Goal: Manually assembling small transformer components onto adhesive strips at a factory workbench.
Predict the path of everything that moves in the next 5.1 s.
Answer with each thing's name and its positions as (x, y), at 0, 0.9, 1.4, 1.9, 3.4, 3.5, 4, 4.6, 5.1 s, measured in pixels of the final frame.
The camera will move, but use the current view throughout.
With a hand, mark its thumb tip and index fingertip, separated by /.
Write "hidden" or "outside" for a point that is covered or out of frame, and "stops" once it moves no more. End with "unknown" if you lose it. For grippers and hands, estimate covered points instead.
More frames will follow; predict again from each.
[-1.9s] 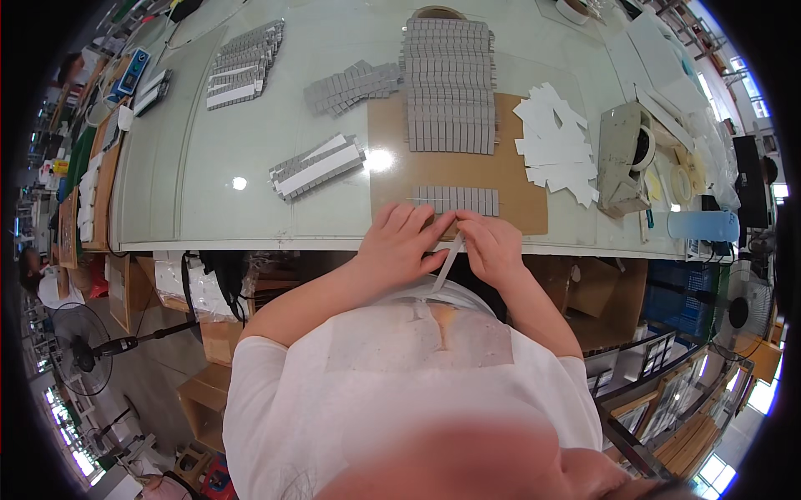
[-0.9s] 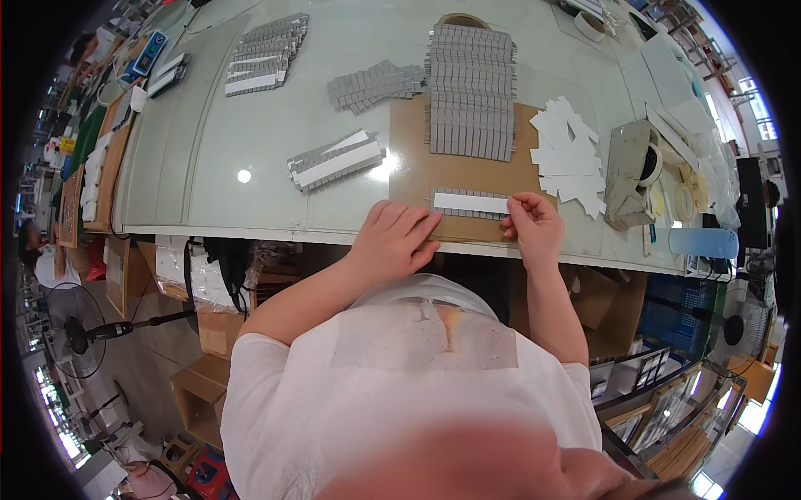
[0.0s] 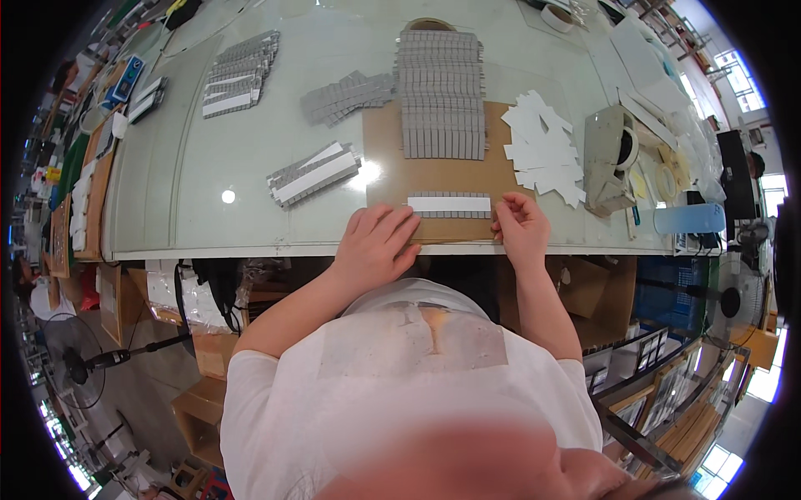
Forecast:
piece of clear tape: hidden hidden hidden hidden hidden (446, 267) (463, 224) (456, 205) hidden
left hand: (412, 248)/(415, 220) (463, 257)/(465, 214) (456, 254)/(461, 216) unknown
right hand: (498, 203)/(498, 198) (480, 229)/(485, 202) (472, 227)/(475, 201) (471, 229)/(475, 204) (505, 258)/(512, 259) (456, 276)/(466, 274) (479, 220)/(481, 221) (474, 211)/(485, 210) (478, 232)/(486, 210)

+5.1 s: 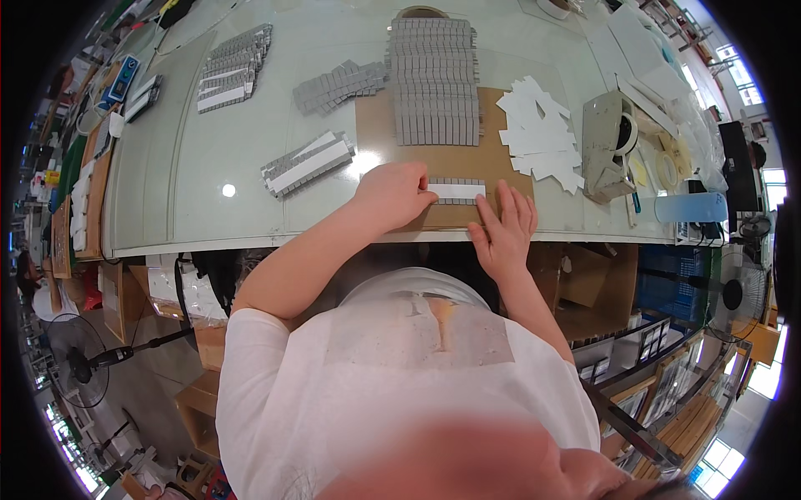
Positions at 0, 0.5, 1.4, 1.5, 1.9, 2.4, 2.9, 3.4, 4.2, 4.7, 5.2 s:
row of grey transformer components: (444, 191) (444, 190) (444, 189) (444, 190) (442, 189) (381, 224) (311, 153) stops
white paper strip: (444, 191) (444, 190) (444, 189) (444, 190) (442, 189) (380, 223) (311, 153) stops
row of grey transformer components: hidden hidden hidden hidden hidden hidden (440, 136) (464, 163) (451, 182) stops
white paper strip: hidden hidden hidden hidden hidden hidden hidden hidden hidden (550, 198) (554, 217)
left hand: (433, 199)/(416, 193) (397, 216)/(398, 190) (406, 238)/(407, 194) (404, 238)/(406, 196) (395, 246)/(397, 228) (353, 237)/(362, 243) (275, 175)/(264, 195) (398, 218)/(391, 210) (410, 239)/(414, 205) (422, 236)/(420, 201) (418, 234)/(416, 205)
right hand: (474, 220)/(482, 198) (459, 223)/(467, 196) (476, 220)/(487, 192) (472, 221)/(485, 192) (467, 221)/(479, 189) (443, 211)/(447, 189) (483, 145)/(482, 139) (504, 188)/(503, 176) (525, 203)/(540, 178) (531, 237)/(535, 223) (577, 230)/(579, 224)

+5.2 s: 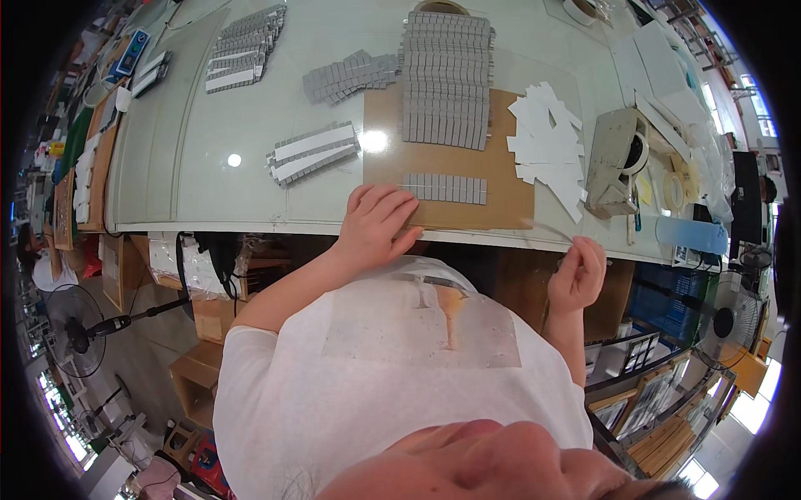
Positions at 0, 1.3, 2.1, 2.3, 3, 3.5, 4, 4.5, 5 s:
white paper strip: (551, 230) (447, 248) (446, 247) (468, 239) (443, 188) stops
left hand: (416, 231)/(416, 203) (435, 237)/(439, 204) (432, 243)/(438, 207) (406, 233)/(409, 207) (412, 232)/(415, 201) (413, 232)/(414, 201) (412, 232)/(412, 202) stops
right hand: (572, 245)/(574, 240) (463, 219)/(466, 213) (466, 222)/(467, 218) (494, 222)/(496, 209) (484, 184)/(484, 181) (480, 183)/(480, 181) (489, 190)/(492, 184) (595, 216)/(604, 212) (634, 176)/(631, 178)

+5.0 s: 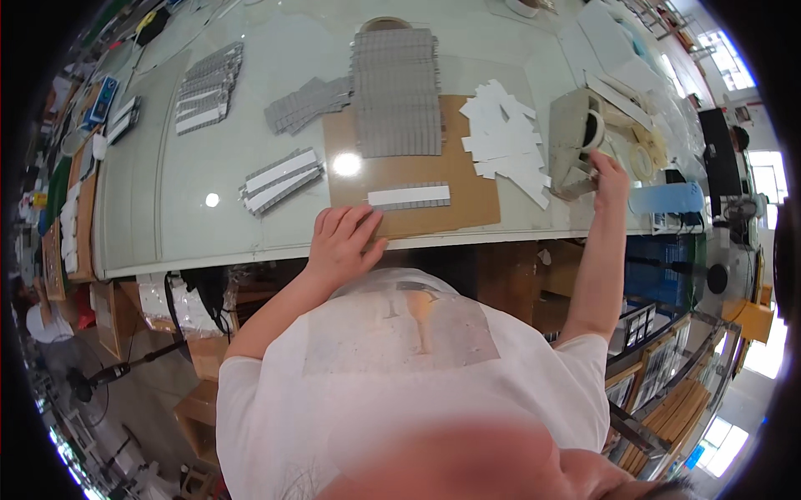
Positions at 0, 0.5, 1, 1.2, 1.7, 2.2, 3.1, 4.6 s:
piece of clear tape: hidden hidden (407, 231) (420, 215) (425, 220) (420, 236) (419, 196) hidden
left hand: (379, 241)/(377, 215) (379, 238)/(380, 221) (395, 242)/(390, 241) (396, 218)/(396, 219) (412, 222)/(414, 221) (400, 239)/(396, 235) (401, 205)/(390, 201) (380, 243)/(378, 208)
right hand: (596, 154)/(593, 157) (544, 223)/(545, 226) (418, 241)/(415, 231) (438, 214)/(439, 213) (423, 233)/(431, 202) (437, 235)/(436, 228) (437, 198)/(445, 204) (395, 230)/(395, 203)

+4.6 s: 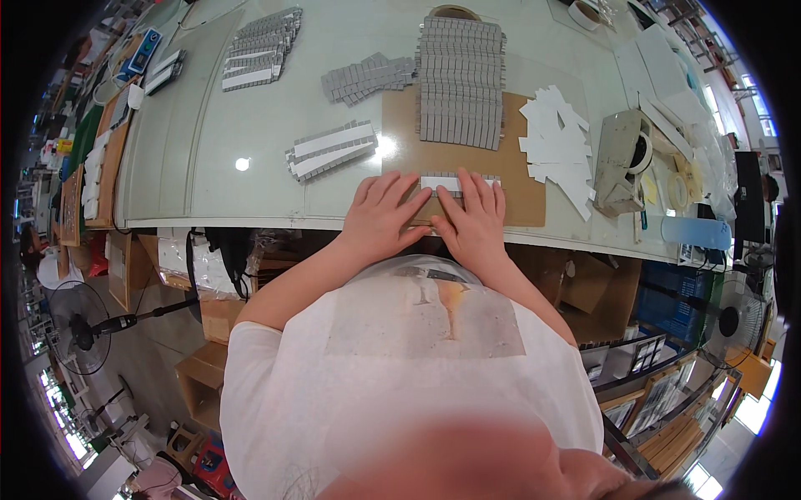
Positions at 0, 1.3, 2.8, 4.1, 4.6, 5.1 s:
row of grey transformer components: (459, 185) (331, 143) stops
white paper strip: (456, 184) (330, 144) stops
row of grey transformer components: hidden (458, 136) (455, 189) (455, 189) (448, 186) (447, 186)
left hand: (423, 229)/(426, 193) (303, 159)/(307, 173) (418, 232)/(421, 204) (432, 234)/(435, 204) stops
right hand: (440, 218)/(443, 190) (501, 146)/(502, 142) (538, 161)/(545, 159) (474, 219)/(472, 218) (452, 225)/(457, 222) (452, 225)/(458, 222)

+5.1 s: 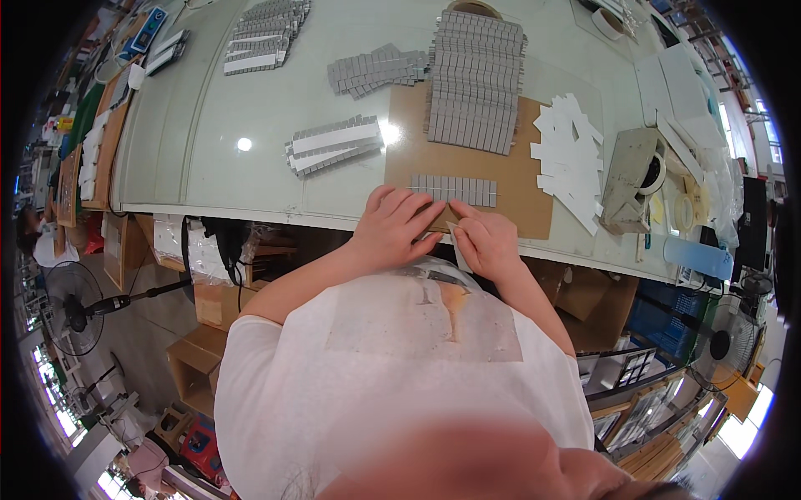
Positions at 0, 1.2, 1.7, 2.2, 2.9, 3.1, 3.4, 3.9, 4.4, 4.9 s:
white paper strip: (458, 250) (483, 248) (458, 250) (460, 253) (469, 237) (470, 236) (473, 231) (481, 248) (478, 220) (457, 191)
left hand: (436, 235)/(440, 205) (412, 232)/(417, 211) (435, 235)/(443, 206) (435, 235)/(443, 206) (454, 240)/(464, 208) (454, 239)/(464, 207) (456, 242)/(469, 209) (449, 242)/(462, 212) (414, 229)/(420, 208) unknown
right hand: (455, 230)/(461, 228) (482, 239)/(488, 234) (457, 229)/(463, 227) (457, 232)/(463, 228) (473, 231)/(478, 229) (473, 231)/(478, 229) (478, 227)/(482, 226) (480, 229)/(486, 229) (512, 208)/(514, 186) (496, 191)/(497, 185)

